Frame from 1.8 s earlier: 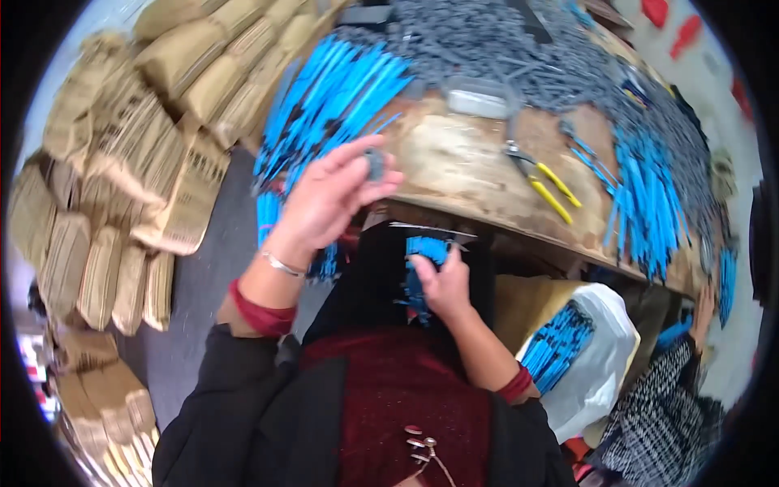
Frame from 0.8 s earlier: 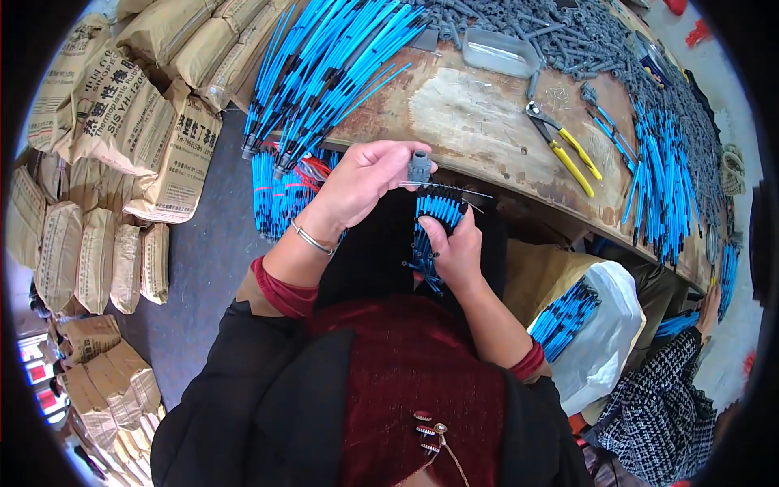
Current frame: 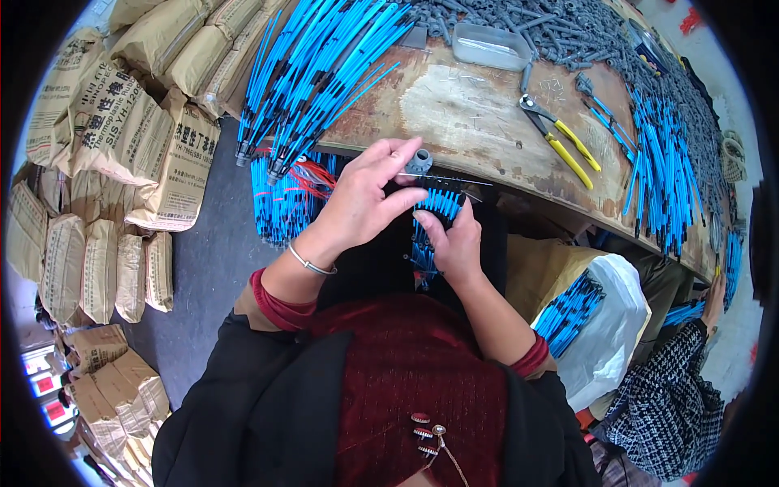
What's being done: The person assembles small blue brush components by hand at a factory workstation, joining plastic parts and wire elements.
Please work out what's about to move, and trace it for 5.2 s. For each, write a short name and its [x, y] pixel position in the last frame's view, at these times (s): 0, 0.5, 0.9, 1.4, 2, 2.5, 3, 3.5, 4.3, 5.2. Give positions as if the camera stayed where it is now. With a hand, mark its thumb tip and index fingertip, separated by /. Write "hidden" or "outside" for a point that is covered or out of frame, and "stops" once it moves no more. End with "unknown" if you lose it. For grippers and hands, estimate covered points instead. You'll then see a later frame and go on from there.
grey plastic notched hub: [419, 162] [411, 166] [409, 171] [413, 168] [410, 176] [398, 203] [395, 206] [394, 200] [425, 167] [381, 170]
bundle of blue ribs with black tips: [432, 223] [428, 223] [423, 226] [425, 223] [418, 225] [416, 247] [416, 246] [414, 239] [428, 234] [395, 219]
left hand: [418, 196]/[422, 140] [411, 191]/[413, 151] [406, 196]/[408, 159] [419, 192]/[413, 156] [406, 199]/[415, 164] [394, 227]/[411, 188] [390, 229]/[407, 190] [385, 220]/[399, 194] [430, 187]/[414, 156] [388, 187]/[377, 158]
right hand: [422, 212]/[437, 197] [417, 216]/[433, 201] [418, 218]/[433, 201] [425, 210]/[436, 192] [416, 207]/[428, 196] [410, 226]/[410, 215] [408, 226]/[417, 211] [404, 223]/[411, 212] [428, 198]/[430, 186] [402, 215]/[416, 177]

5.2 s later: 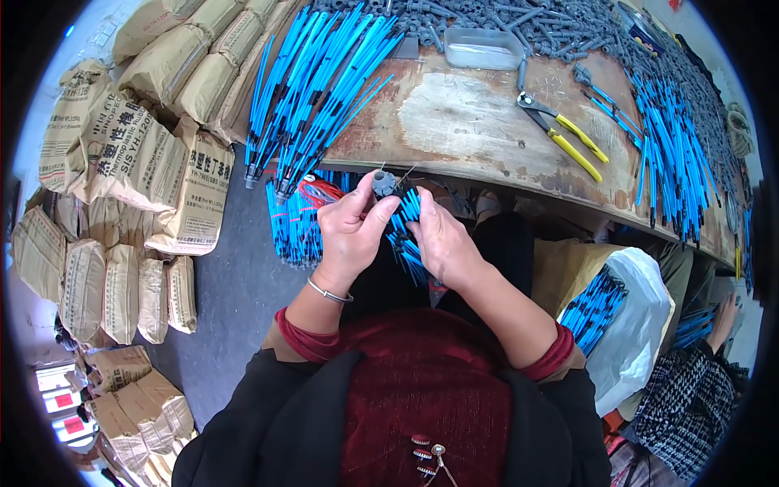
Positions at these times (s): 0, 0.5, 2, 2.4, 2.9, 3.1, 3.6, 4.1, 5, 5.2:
grey plastic notched hub: [385, 184] [375, 191] [373, 202] [366, 208] [361, 238] [361, 232] [352, 227] [368, 231] [391, 230] [414, 231]
bundle of blue ribs with black tips: [403, 231] [400, 236] [397, 247] [394, 254] [402, 279] [403, 276] [388, 271] [407, 273] [412, 281] [421, 292]
left hand: [393, 200]/[379, 172] [386, 208]/[374, 176] [389, 219]/[392, 190] [399, 226]/[387, 200] [394, 261]/[390, 226] [395, 257]/[389, 225] [390, 227]/[381, 221] [401, 232]/[393, 227] [427, 243]/[418, 236] [446, 245]/[436, 240]
right hand: [410, 227]/[420, 188] [407, 228]/[412, 199] [402, 230]/[408, 226] [397, 241]/[400, 228] [402, 249]/[401, 244] [399, 247]/[397, 244] [390, 249]/[388, 244] [413, 238]/[411, 227] [428, 248]/[432, 243] [444, 264]/[442, 250]

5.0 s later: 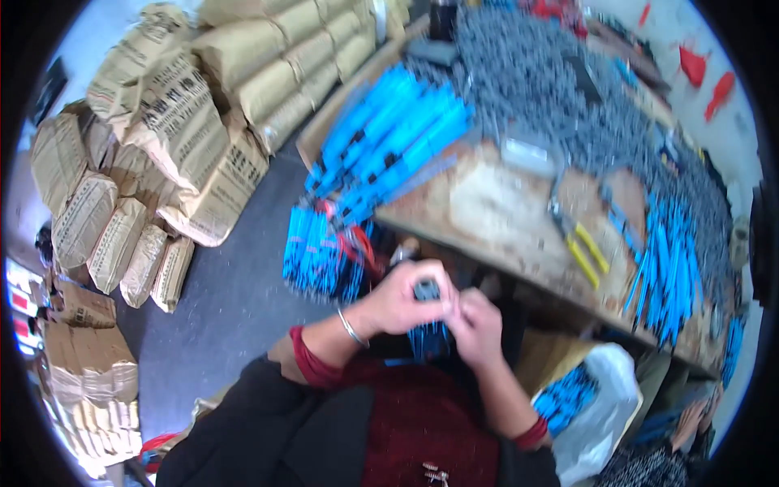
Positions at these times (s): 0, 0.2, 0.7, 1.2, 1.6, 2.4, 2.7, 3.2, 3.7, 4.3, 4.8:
grey plastic notched hub: [426, 291] [442, 297] [452, 289] [450, 297] [457, 304] [452, 288] [461, 295] [462, 304] [473, 303] [437, 282] [459, 311]
bundle of blue ribs with black tips: [427, 337] [429, 349] [436, 330] [430, 340] [435, 350] [432, 338] [433, 342] [432, 342] [444, 346] [446, 339] [459, 359]
yellow-handled cutting pliers: [577, 239] [577, 239] [577, 239] [571, 240] [633, 290] [517, 311] [518, 311] [513, 339] [522, 331] [504, 332] [513, 355]
left hand: [452, 310]/[446, 302] [464, 315]/[457, 309] [472, 308]/[464, 303] [471, 320]/[474, 310] [475, 328]/[472, 319] [470, 335]/[473, 299] [480, 335]/[479, 301] [478, 343]/[485, 308] [488, 340]/[494, 312] [454, 304]/[462, 290] [468, 345]/[482, 317]
right hand: [445, 314]/[449, 311] [453, 330]/[455, 319] [583, 280]/[593, 266] [578, 262]/[594, 237] [615, 292]/[627, 266] [544, 322]/[530, 305] [545, 316]/[522, 307] [530, 370]/[520, 335] [524, 373]/[528, 335] [512, 368]/[514, 339] [519, 390]/[514, 360]

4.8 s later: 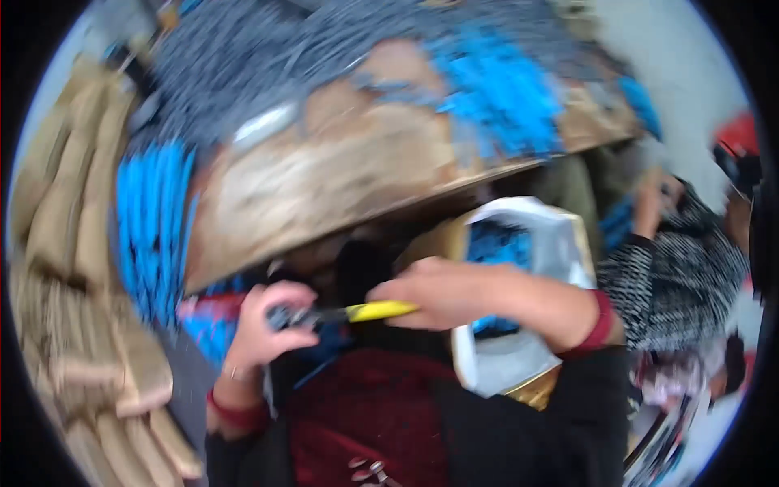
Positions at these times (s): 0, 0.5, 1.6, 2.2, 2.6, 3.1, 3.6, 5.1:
grey plastic notched hub: [280, 318] [283, 310] [274, 287] [257, 293] [257, 282] [261, 288] [268, 286] [286, 316]
bundle of blue ribs with black tips: [319, 353] [294, 359] [295, 336] [284, 333] [291, 327] [292, 338] [295, 338] [303, 356]
yellow-handled cutting pliers: [359, 313] [354, 308] [342, 294] [358, 241] [365, 263] [329, 273] [337, 285] [371, 330]
left hand: [315, 336]/[306, 302] [316, 324]/[303, 304] [311, 303]/[299, 285] [287, 325]/[278, 275] [284, 297]/[276, 279] [295, 309]/[282, 284] [303, 305]/[293, 281] [326, 350]/[318, 317]
right hand: [405, 329]/[378, 307] [400, 336]/[349, 290] [366, 319]/[371, 313] [336, 302]/[333, 262] [374, 287]/[356, 243] [363, 263]/[327, 262] [378, 293]/[338, 277] [413, 372]/[365, 324]

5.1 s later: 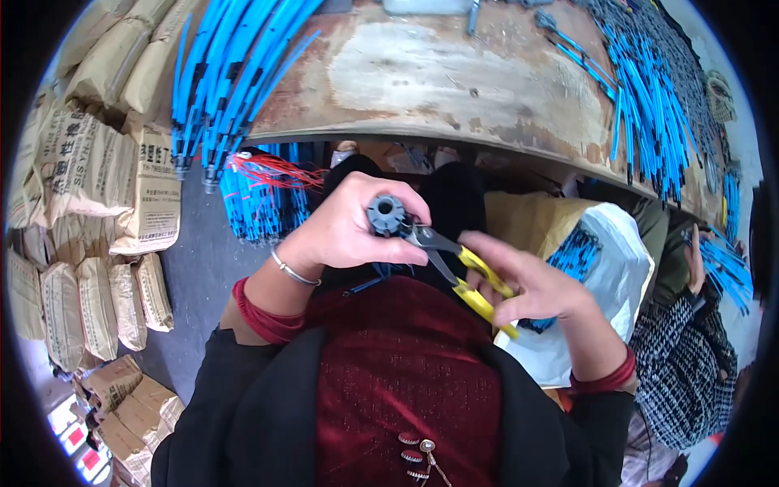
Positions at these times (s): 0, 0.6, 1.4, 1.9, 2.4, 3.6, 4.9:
grey plastic notched hub: [386, 213] [398, 218] [365, 206] [359, 212] [360, 203] [347, 194] [133, 189]
bundle of blue ribs with black tips: [385, 270] [382, 275] [378, 268] [378, 271] [380, 265] [378, 257] [289, 207]
yellow-handled cutting pliers: [464, 270] [476, 248] [453, 252] [445, 261] [442, 249] [422, 247] [526, 92]
left hand: [417, 274]/[425, 231] [424, 266]/[424, 233] [397, 253]/[403, 220] [396, 249]/[391, 219] [397, 246]/[392, 212] [389, 234]/[379, 201] [150, 176]/[180, 141]
right hand: [486, 336]/[456, 260] [524, 280]/[491, 223] [482, 290]/[472, 255] [467, 310]/[459, 290] [465, 295]/[462, 277] [439, 295]/[434, 272] [527, 154]/[535, 125]

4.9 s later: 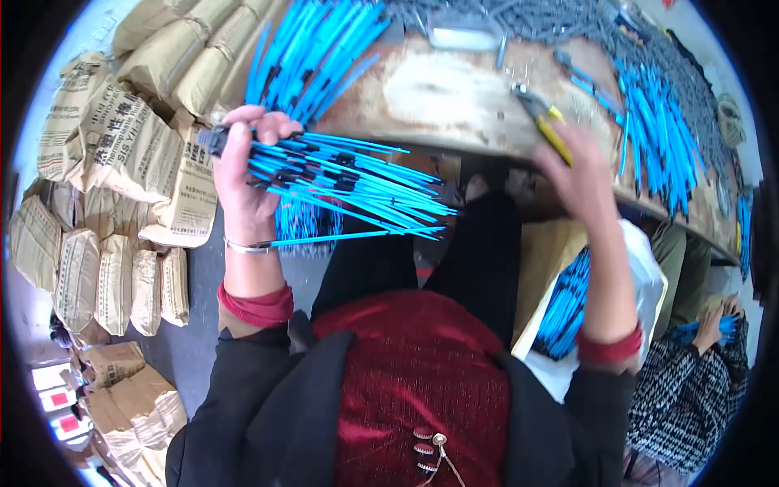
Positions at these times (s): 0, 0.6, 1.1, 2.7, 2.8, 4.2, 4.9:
bundle of blue ribs with black tips: [341, 183] [520, 204] [525, 221] [487, 194] [486, 194] [483, 207] [459, 204]
left hand: [232, 133]/[261, 115] [363, 134]/[401, 134] [394, 278]/[400, 270] [388, 210]/[428, 176] [393, 210]/[427, 178] [445, 197]/[442, 188] [435, 206]/[438, 189]
right hand: [540, 165]/[546, 142] [593, 208]/[604, 175] [522, 221]/[540, 209] [516, 188]/[518, 152] [517, 185]/[522, 150] [474, 191]/[490, 175] [454, 190]/[469, 171]

